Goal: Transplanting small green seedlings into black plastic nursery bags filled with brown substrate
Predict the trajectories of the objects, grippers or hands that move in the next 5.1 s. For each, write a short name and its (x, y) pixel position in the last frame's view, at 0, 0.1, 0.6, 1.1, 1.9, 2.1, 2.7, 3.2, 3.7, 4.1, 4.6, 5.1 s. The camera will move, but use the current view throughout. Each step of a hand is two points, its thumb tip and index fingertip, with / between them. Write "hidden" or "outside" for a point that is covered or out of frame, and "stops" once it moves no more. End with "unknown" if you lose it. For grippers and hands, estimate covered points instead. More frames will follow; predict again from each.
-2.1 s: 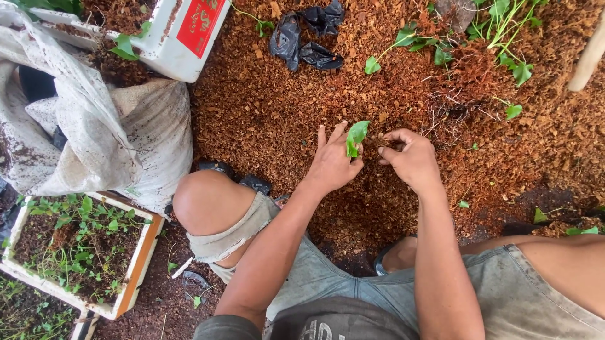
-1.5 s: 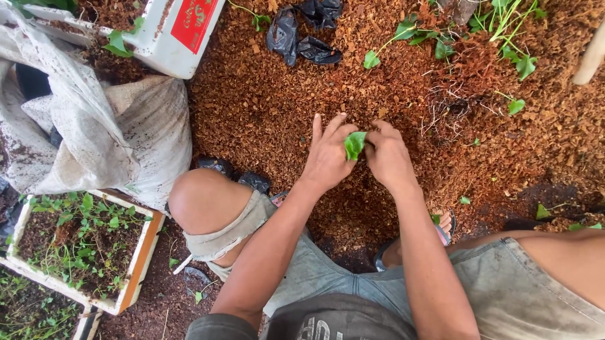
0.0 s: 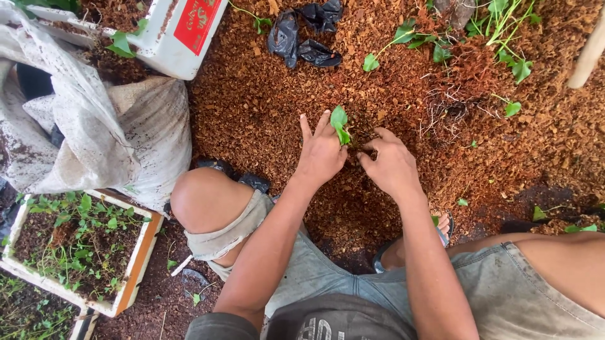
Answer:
green seedling in black nursery bag: (348, 144) (347, 143) (350, 146) (353, 148) (354, 144) (351, 143) (359, 143) (361, 148) (362, 151) (363, 155) (367, 149) (366, 145)
left hand: (341, 150)/(341, 134) (341, 150)/(341, 140) (340, 154)/(347, 145) (348, 156)/(354, 145) (351, 157)/(351, 141) (353, 158)/(346, 139) (350, 156)/(357, 132) (352, 151)/(352, 143) (350, 158)/(352, 148) (349, 159)/(355, 150) (350, 152)/(357, 140) (353, 150)/(362, 136)
right hand: (363, 156)/(365, 150) (361, 159)/(364, 152) (365, 153)/(360, 144) (373, 165)/(373, 154) (363, 154)/(363, 145) (367, 151)/(364, 141) (372, 163)/(370, 148) (375, 166)/(379, 146) (386, 158)/(385, 148) (373, 145)/(367, 131) (375, 148)/(370, 137) (377, 147)/(378, 139)

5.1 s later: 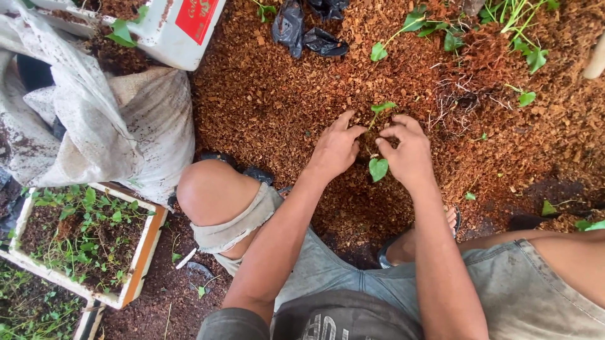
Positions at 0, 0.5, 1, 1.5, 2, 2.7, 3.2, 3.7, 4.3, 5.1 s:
right hand: (381, 143)/(382, 135) (376, 146)/(376, 136) (373, 172)/(383, 153) (393, 151)/(393, 143) (372, 144)/(377, 129) (367, 147)/(364, 138) (385, 158)/(386, 157) (373, 150)/(373, 145) (365, 172)/(382, 150) (372, 146)/(370, 138)

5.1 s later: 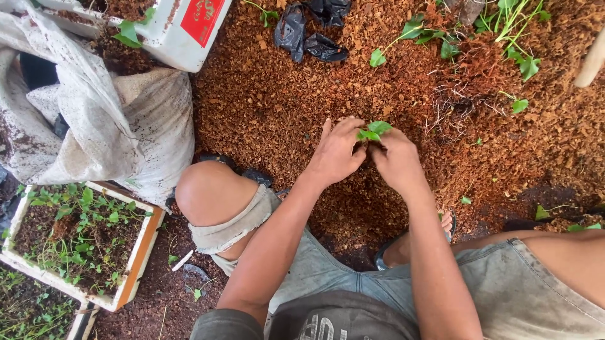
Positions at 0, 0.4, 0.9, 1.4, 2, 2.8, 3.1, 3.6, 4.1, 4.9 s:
green seedling in black nursery bag: (371, 142) (371, 138) (368, 143) (374, 145) (496, 118) outside (588, 291) (590, 280) (595, 270) (595, 270)
left hand: (362, 150)/(365, 138) (359, 147)/(360, 135) (353, 154)/(359, 135) (356, 149)/(361, 120) (374, 125)/(373, 95) (381, 153)/(391, 137) (372, 156)/(379, 143) stops
right hand: (375, 147)/(373, 139) (375, 160)/(376, 155) (370, 148)/(369, 138) (380, 153)/(382, 155) (470, 135)/(465, 138) (569, 302)/(561, 300) (530, 282)/(521, 285) (525, 273)/(521, 278) (524, 283)/(508, 277) (500, 221)/(512, 222)

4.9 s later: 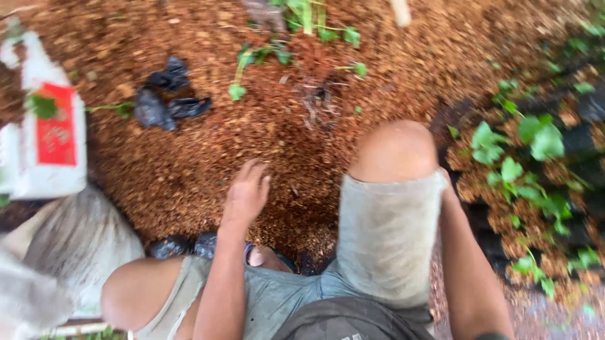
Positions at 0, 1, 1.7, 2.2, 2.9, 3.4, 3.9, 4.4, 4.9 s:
empty black plastic nursery bag: (189, 108) (183, 125) (246, 143) (240, 143) (248, 146) (250, 148) (253, 148) (257, 150) (263, 153)
left hand: (267, 178)/(266, 165) (182, 136)/(182, 128) (246, 147)/(238, 144) (228, 142)/(224, 139) (242, 147)/(246, 152) (239, 149)/(245, 159) (252, 153)/(247, 158) (244, 159)/(239, 156) (247, 157)/(243, 155)
right hand: (420, 161)/(432, 155) (330, 144)/(319, 120) (266, 154)/(256, 136) (252, 150)/(253, 151) (251, 143)/(260, 155) (254, 148)/(263, 157) (265, 151)/(263, 157) (268, 142)/(270, 147) (273, 151)/(271, 141)

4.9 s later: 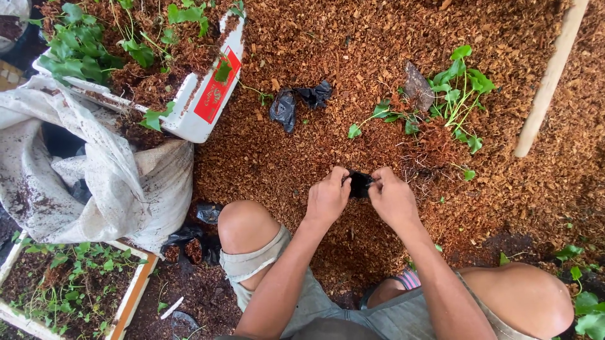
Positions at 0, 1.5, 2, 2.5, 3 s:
empty black plastic nursery bag: (359, 184) (354, 193) (356, 188) (327, 157) (313, 152)
left hand: (347, 181)/(345, 177) (348, 185)/(348, 184) (350, 187)/(353, 175) (311, 152)/(312, 148) (296, 148)/(298, 143)
right hand: (372, 189)/(374, 180) (362, 197)/(352, 198) (354, 208)/(356, 182) (367, 153)/(365, 147) (315, 175)/(318, 161)

